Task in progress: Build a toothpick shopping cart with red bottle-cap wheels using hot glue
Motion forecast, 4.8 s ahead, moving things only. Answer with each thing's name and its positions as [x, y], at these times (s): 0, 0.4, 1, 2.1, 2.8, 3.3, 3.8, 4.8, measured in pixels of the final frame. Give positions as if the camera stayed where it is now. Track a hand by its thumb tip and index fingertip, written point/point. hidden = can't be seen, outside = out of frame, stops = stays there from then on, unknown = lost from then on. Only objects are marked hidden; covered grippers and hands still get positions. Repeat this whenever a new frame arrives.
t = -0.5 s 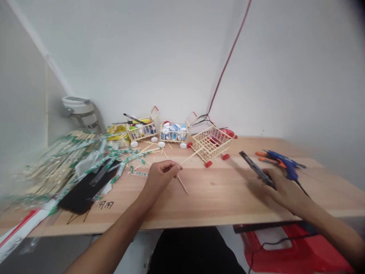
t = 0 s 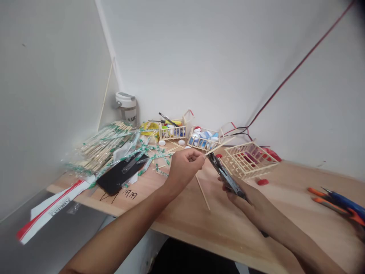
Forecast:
black cutting pliers: [226, 177] [214, 168] [212, 168] [210, 170] [212, 169] [205, 172] [203, 173] [196, 179]
thin wooden stick: [216, 148] [207, 148] [205, 151] [204, 155] [201, 160] [200, 161] [200, 162] [187, 172]
left hand: [205, 157]/[203, 163] [200, 155]/[196, 159] [199, 156]/[196, 161] [198, 160]/[195, 164] [184, 149]/[190, 157] [188, 169]/[188, 177] [188, 171]/[190, 178] [182, 179]/[180, 189]
right hand: [228, 191]/[221, 185] [215, 181]/[208, 177] [212, 180]/[205, 175] [209, 180]/[210, 184] [210, 181]/[214, 189] [203, 181]/[215, 195] [202, 181]/[213, 195] [198, 188]/[206, 200]

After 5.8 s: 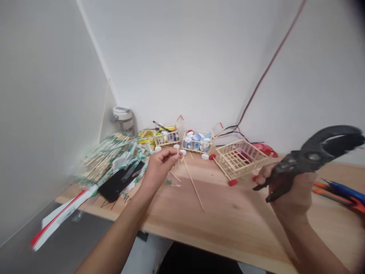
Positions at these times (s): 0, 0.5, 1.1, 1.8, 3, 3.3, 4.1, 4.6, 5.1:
black cutting pliers: [305, 160] [343, 168] [335, 164] [334, 159] [323, 156] [324, 156] [325, 157] [336, 159] [315, 184]
thin wooden stick: [177, 155] [264, 151] [267, 149] hidden hidden hidden hidden hidden [207, 153]
left hand: [182, 155]/[183, 156] [259, 151]/[265, 152] [265, 146]/[268, 146] [264, 146]/[265, 147] [265, 145]/[263, 146] [264, 146]/[261, 147] [264, 147]/[263, 147] [275, 134]/[276, 136] [214, 152]/[211, 155]
right hand: [315, 168]/[280, 174] [355, 167]/[321, 177] [347, 167]/[310, 170] [341, 165]/[301, 169] [330, 163]/[290, 169] [330, 164]/[289, 169] [331, 164]/[290, 169] [348, 165]/[302, 169] unknown

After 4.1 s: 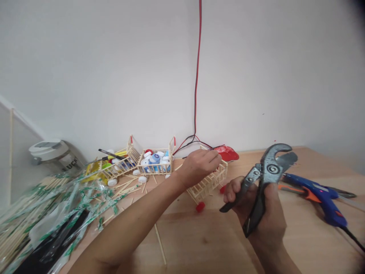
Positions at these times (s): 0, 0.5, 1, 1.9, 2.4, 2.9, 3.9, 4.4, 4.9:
black cutting pliers: [262, 179] [272, 180] [265, 200] [259, 222] [265, 221] [259, 216] [248, 206] [268, 248] [268, 248]
thin wooden stick: hidden hidden [155, 189] [177, 197] [194, 193] [168, 199] [157, 184] [153, 182] [147, 236]
toothpick cart with red wheels: [208, 181] [208, 181] [208, 181] [208, 181] [200, 177] [195, 198] [193, 206] [192, 210] [192, 210]
left hand: [216, 161]/[217, 160] [216, 154]/[219, 154] [160, 187]/[162, 188] [181, 206]/[185, 192] [196, 199]/[194, 200] [172, 202]/[176, 203] [165, 187]/[172, 186] [162, 184]/[167, 177] [156, 235]/[159, 228]
right hand: [272, 182]/[239, 192] [284, 184]/[248, 191] unknown

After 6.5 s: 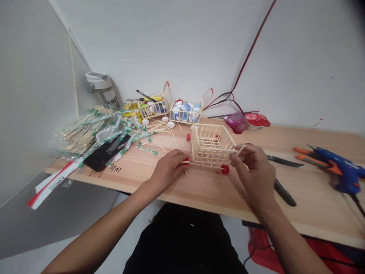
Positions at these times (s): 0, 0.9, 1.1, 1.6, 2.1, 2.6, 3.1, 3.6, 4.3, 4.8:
thin wooden stick: [185, 162] [181, 158] [181, 158] [176, 158] [181, 158] [183, 159] [178, 152] [191, 178] [226, 80] [248, 82]
left hand: [187, 165]/[192, 159] [184, 163]/[188, 155] [183, 165]/[186, 154] [178, 164]/[184, 153] [182, 162]/[188, 157] [186, 165]/[193, 155] [182, 156]/[186, 152] [201, 167]/[202, 166] [242, 74]/[247, 79] [251, 91]/[254, 95]
right hand: [231, 154]/[235, 150] [228, 159]/[235, 147] [230, 160]/[237, 146] [226, 154]/[227, 147] [226, 155]/[227, 152] [235, 156]/[236, 144] [244, 153]/[237, 154] [242, 154]/[236, 154] [358, 171]/[347, 165] outside

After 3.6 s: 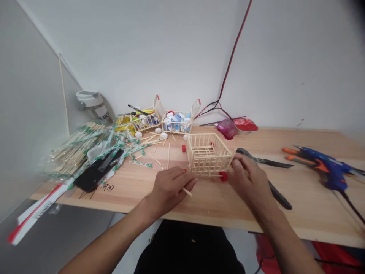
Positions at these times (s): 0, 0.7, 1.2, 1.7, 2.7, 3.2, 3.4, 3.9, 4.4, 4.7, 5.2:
thin wooden stick: [186, 191] [208, 96] [228, 98] [229, 110] [299, 149] [344, 228] [341, 234] [214, 100] [212, 128] [211, 129] [226, 140]
blue hot glue gun: [328, 165] [328, 165] [328, 165] [342, 153] [318, 135] [258, 139] [258, 140] [303, 144] [287, 148] [286, 147] [314, 162]
left hand: [195, 179]/[197, 178] [221, 91]/[226, 94] [231, 106]/[235, 108] [235, 114]/[238, 117] [297, 155]/[309, 144] [320, 204]/[307, 193] [319, 203]/[300, 199] [214, 105]/[228, 106] [209, 132]/[208, 142] [207, 131]/[210, 141] [221, 142]/[220, 150]
right hand: [235, 161]/[229, 161] [341, 171]/[331, 165] [352, 172]/[353, 182] [327, 159]/[330, 165] [297, 145]/[297, 139] [247, 160]/[247, 165] [245, 156]/[240, 166] [287, 154]/[276, 150] [281, 157]/[264, 167] [275, 157]/[262, 164] [303, 170]/[284, 176]

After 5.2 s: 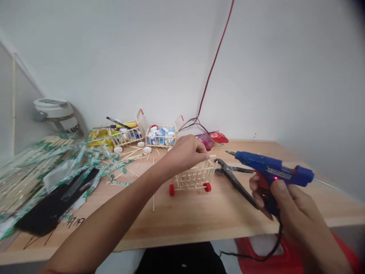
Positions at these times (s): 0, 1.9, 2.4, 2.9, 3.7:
thin wooden stick: [210, 155] [214, 162] [214, 163] [215, 163] [211, 148]
blue hot glue gun: [273, 171] hidden hidden [273, 179] [267, 171]
left hand: [206, 157]/[205, 165] [209, 164]/[207, 168] [209, 165]/[206, 168] [209, 164]/[207, 169] [208, 151]/[209, 159]

